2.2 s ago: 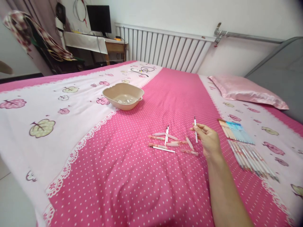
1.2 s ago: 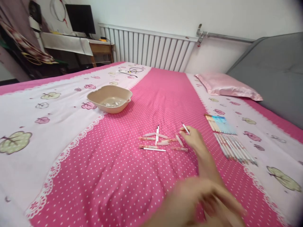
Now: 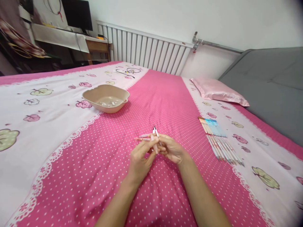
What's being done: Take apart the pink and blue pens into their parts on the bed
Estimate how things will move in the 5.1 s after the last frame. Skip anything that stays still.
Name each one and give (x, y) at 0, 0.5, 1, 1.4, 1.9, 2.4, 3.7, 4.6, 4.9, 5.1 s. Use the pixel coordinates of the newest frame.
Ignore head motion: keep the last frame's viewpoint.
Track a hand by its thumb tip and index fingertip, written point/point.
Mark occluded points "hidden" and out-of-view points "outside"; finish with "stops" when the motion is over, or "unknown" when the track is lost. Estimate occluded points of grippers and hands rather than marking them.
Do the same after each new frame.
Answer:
white pen refill: (157, 133) (159, 134) (158, 141) (158, 140) (157, 137) (161, 145) (146, 131) (144, 130) (150, 133) (154, 136)
pink pen lower barrel: (154, 144) (146, 136) (145, 136) (147, 136) (148, 137) (155, 147) (142, 137) (142, 137) (146, 140) (150, 142)
pink pen upper barrel: (167, 142) (167, 142) (167, 142) (167, 142) (167, 142) (167, 142) (167, 142) (165, 130) (171, 124) (172, 124)
left hand: (157, 149)/(160, 140) (141, 141)/(145, 134) (140, 140)/(144, 133) (141, 140)/(146, 134) (149, 143)/(151, 137) (158, 149)/(158, 145) (144, 141)/(145, 137) (143, 140)/(145, 138) (148, 142)/(149, 138) (151, 144)/(152, 139)
right hand: (154, 138)/(151, 138) (160, 135)/(155, 130) (161, 142)/(158, 140) (160, 141)/(158, 140) (159, 138)/(161, 139) (162, 131)/(158, 135) (176, 125)/(171, 123) (168, 135)/(168, 132) (167, 128)/(167, 125) (167, 127)/(167, 123)

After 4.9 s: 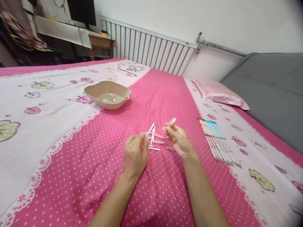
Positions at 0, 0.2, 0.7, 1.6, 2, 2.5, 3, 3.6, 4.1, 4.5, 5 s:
white pen refill: (150, 131) (154, 134) (157, 134) hidden hidden hidden hidden hidden hidden hidden hidden
pink pen lower barrel: (146, 137) (150, 139) (152, 139) stops
pink pen upper barrel: (171, 123) (172, 123) (172, 122) (167, 124) (165, 125) stops
left hand: (148, 140)/(149, 136) (151, 142)/(152, 137) (152, 143)/(153, 138) (152, 143)/(153, 138) stops
right hand: (167, 127)/(167, 124) (167, 126)/(168, 122) (167, 126)/(166, 121) (161, 131)/(160, 124) (159, 132)/(157, 126) (158, 133)/(157, 126) (158, 134)/(156, 127) (158, 134)/(157, 130) (157, 134)/(159, 133) (157, 133)/(160, 133) (160, 135)/(158, 123)

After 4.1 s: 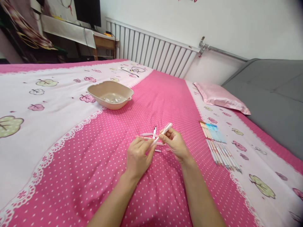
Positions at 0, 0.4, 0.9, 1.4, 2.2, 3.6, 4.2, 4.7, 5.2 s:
right hand: (159, 135)/(161, 134) (159, 134)/(162, 134) (161, 136)/(160, 124) (159, 136)/(159, 128) (164, 133)/(164, 120) (164, 133)/(163, 122) stops

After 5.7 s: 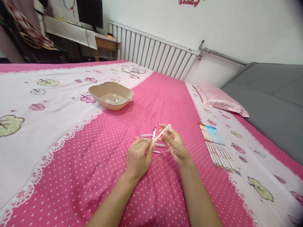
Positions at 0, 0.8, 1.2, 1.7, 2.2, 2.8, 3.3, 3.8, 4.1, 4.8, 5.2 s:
pink pen lower barrel: (155, 140) (155, 140) (155, 140) (155, 140) (154, 141) (156, 140) (156, 140) (155, 140) (154, 141) (153, 140) (145, 135)
pink pen upper barrel: (166, 129) (167, 130) (166, 130) (166, 130) (165, 129) (168, 128) (168, 128) (167, 129) (167, 130) (168, 131) (146, 117)
left hand: (154, 146)/(156, 142) (154, 146)/(156, 142) (154, 146)/(157, 143) (154, 146)/(157, 143) (155, 146)/(155, 143) (154, 145)/(158, 143) (154, 145)/(156, 141) (153, 144)/(154, 141) (152, 144)/(152, 143) (151, 143)/(149, 144) (146, 140)/(148, 139)
right hand: (162, 134)/(161, 125) (161, 136)/(160, 126) (161, 135)/(160, 126) (159, 137)/(158, 125) (159, 137)/(158, 127) (162, 135)/(161, 126) (161, 136)/(161, 129) (160, 136)/(160, 131) (159, 137)/(159, 131) (157, 139)/(158, 132) (149, 145)/(149, 138)

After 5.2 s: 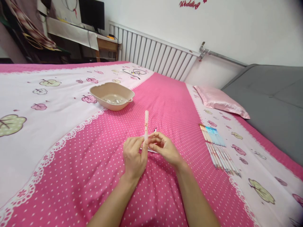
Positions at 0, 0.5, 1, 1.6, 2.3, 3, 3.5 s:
pink pen lower barrel: (146, 136) (143, 134) (157, 128) (195, 138) (253, 171) (235, 167) (236, 168)
pink pen upper barrel: (147, 118) (139, 116) (151, 114) (194, 121) (255, 157) (220, 162) (221, 163)
left hand: (147, 141)/(149, 140) (144, 140)/(148, 137) (151, 149)/(151, 139) (173, 186)/(173, 168) stops
right hand: (149, 146)/(149, 138) (146, 147)/(143, 143) (159, 135)/(159, 133) (199, 147)/(196, 142) (255, 178)/(256, 178) (244, 172)/(246, 173) (244, 172)/(245, 172)

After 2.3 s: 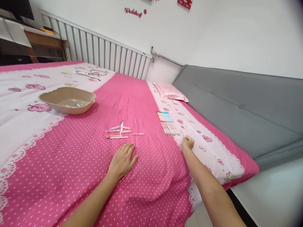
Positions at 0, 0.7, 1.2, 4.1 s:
pink pen lower barrel: (185, 132) (178, 134) (178, 134) hidden
pink pen upper barrel: (184, 124) (171, 134) (171, 135) hidden
right hand: (185, 136)/(186, 136) (182, 135)/(183, 135) (181, 135)/(183, 135) (184, 151)/(187, 150)

